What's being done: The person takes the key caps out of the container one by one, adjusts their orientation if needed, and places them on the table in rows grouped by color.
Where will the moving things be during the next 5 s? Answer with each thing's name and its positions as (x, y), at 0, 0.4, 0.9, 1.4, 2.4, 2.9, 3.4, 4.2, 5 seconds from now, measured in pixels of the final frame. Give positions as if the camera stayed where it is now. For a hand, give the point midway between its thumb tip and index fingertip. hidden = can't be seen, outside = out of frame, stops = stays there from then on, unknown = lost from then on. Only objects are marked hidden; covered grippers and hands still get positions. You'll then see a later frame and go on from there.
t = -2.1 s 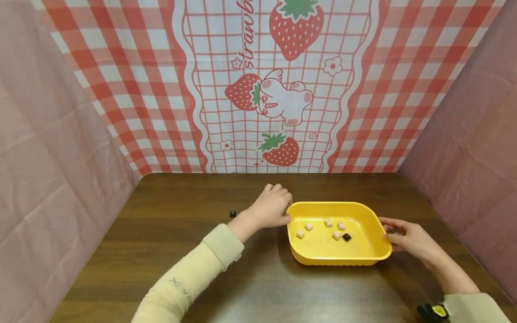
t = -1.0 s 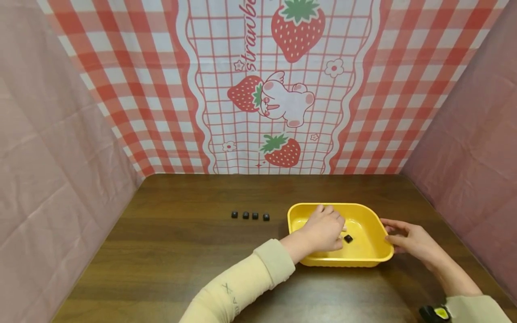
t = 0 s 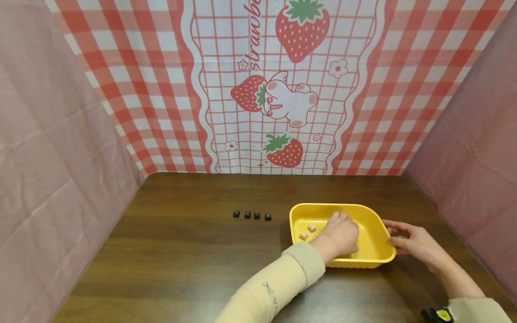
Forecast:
black keycap: hidden hidden hidden hidden (337, 224) (316, 212) (291, 203) (245, 201) (229, 210)
left hand: (356, 240) (356, 241) (355, 242) (354, 243) (340, 227) (321, 211) (296, 203) (250, 202) (233, 211)

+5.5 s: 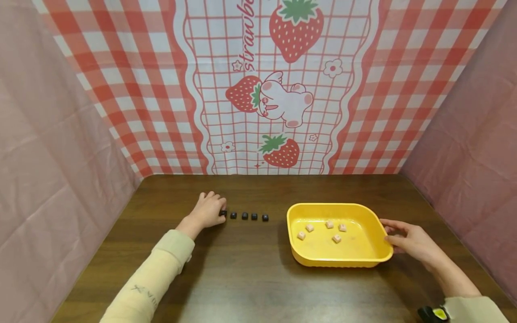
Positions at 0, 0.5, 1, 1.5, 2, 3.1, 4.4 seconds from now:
left hand: (228, 214) (228, 214) (237, 209) (255, 202) (276, 202) (310, 224) (308, 235)

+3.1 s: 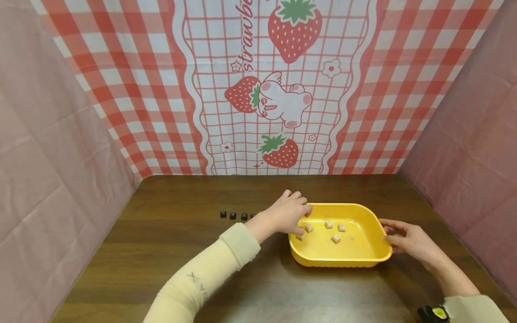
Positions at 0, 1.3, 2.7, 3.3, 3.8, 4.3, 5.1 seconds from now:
pale pink keycap: (300, 237) hidden hidden (276, 220) (268, 228) (267, 232) hidden
left hand: (309, 223) (307, 235) (302, 217) (278, 220) (272, 229) (270, 233) (274, 225)

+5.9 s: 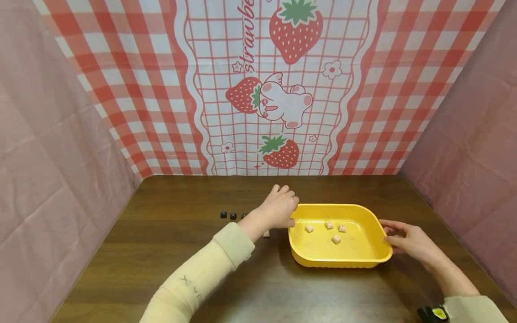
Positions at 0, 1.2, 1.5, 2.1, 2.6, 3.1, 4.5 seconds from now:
pale pink keycap: (309, 229) hidden hidden hidden hidden (305, 219) (263, 224)
left hand: (298, 216) (318, 223) (317, 225) (316, 231) (315, 225) (307, 217) (267, 223)

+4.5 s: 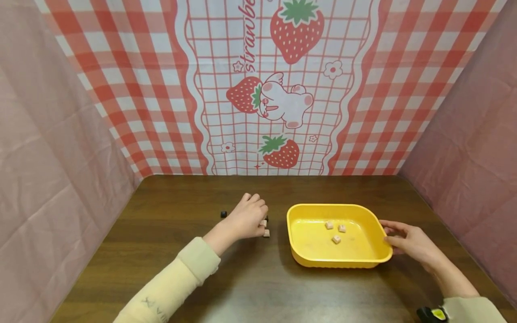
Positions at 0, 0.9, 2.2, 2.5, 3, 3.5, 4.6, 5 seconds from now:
pale pink keycap: (263, 223) (255, 230) stops
left hand: (267, 222) (257, 229) (276, 215) (288, 212) (308, 214) (328, 223) (343, 237) (342, 238)

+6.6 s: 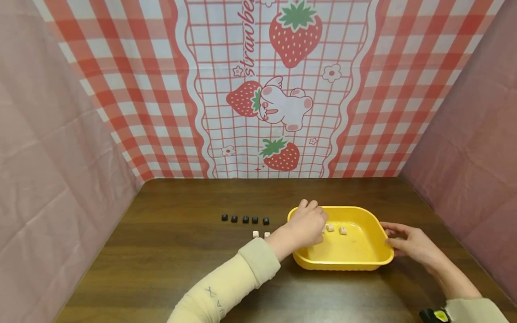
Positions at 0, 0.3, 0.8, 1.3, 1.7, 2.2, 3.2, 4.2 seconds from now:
pale pink keycap: (323, 231) (316, 228) (301, 222) (288, 221) (277, 220) (260, 222) (244, 231) (245, 231)
left hand: (326, 228) (318, 224) (305, 220) (292, 220) (278, 221) (261, 223) (246, 230) (250, 227)

